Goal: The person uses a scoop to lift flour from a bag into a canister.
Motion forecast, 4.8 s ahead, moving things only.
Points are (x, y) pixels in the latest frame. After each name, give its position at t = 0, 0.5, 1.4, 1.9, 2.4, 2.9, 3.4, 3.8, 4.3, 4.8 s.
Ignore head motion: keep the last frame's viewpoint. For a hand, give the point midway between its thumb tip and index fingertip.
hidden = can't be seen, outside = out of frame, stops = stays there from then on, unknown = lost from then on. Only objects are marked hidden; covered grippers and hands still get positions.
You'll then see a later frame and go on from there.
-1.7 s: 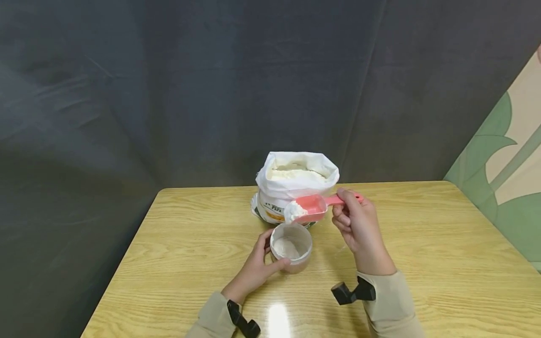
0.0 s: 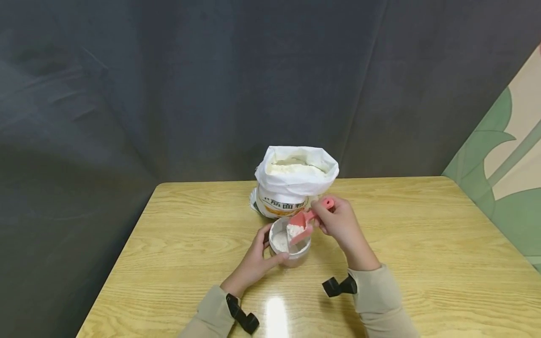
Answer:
pink plastic scoop: (305, 222) (302, 227) (300, 229) (303, 226) (306, 223) (308, 218) (312, 213) (323, 197) (339, 158) (328, 150)
right hand: (319, 209) (314, 215) (310, 219) (315, 216) (320, 213) (325, 207) (333, 199) (349, 183) (369, 144) (350, 135)

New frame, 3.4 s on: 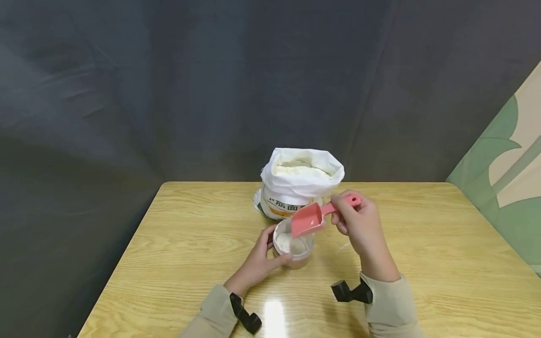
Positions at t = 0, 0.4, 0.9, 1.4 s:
pink plastic scoop: (317, 215) (329, 199) (346, 161) (335, 153)
right hand: (338, 202) (356, 185) (376, 148) (357, 138)

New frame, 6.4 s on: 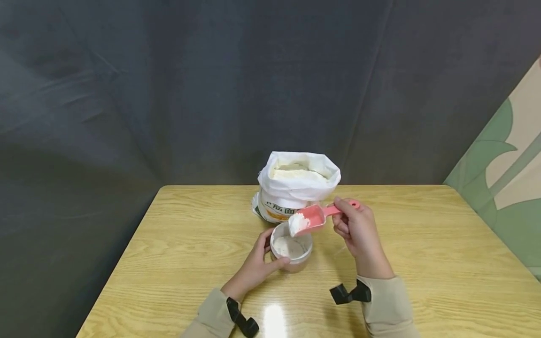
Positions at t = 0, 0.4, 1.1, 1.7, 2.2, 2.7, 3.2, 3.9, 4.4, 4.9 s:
pink plastic scoop: (319, 215) (315, 222) (307, 231) (304, 232) (313, 227) (314, 225) (319, 220) (332, 203) (342, 156) (327, 160)
right hand: (340, 204) (333, 209) (319, 219) (314, 221) (326, 215) (330, 208) (342, 203) (364, 186) (372, 143) (345, 145)

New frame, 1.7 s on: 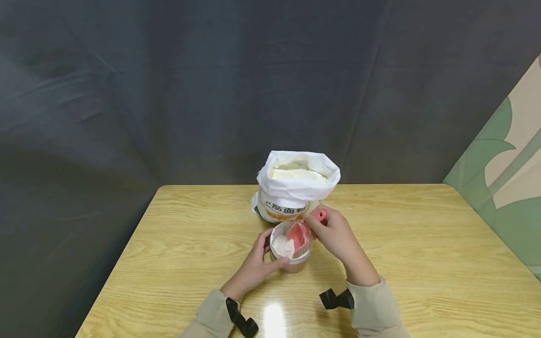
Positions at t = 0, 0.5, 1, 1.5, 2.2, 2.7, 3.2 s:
pink plastic scoop: (303, 232) (313, 227) (313, 224) (319, 220) (332, 202) (342, 156) (326, 159)
right hand: (314, 221) (325, 214) (330, 208) (342, 203) (364, 185) (372, 143) (344, 145)

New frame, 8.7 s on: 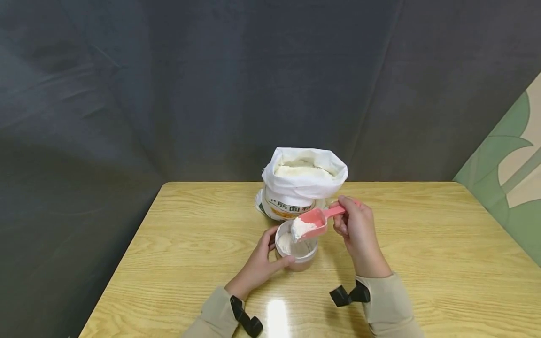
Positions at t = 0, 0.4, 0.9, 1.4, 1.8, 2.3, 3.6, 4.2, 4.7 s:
pink plastic scoop: (320, 218) (319, 219) (316, 224) (314, 226) (314, 226) (316, 224) (342, 194) (348, 153) (326, 153)
right hand: (343, 202) (341, 202) (334, 206) (330, 207) (330, 208) (334, 206) (372, 176) (380, 135) (344, 135)

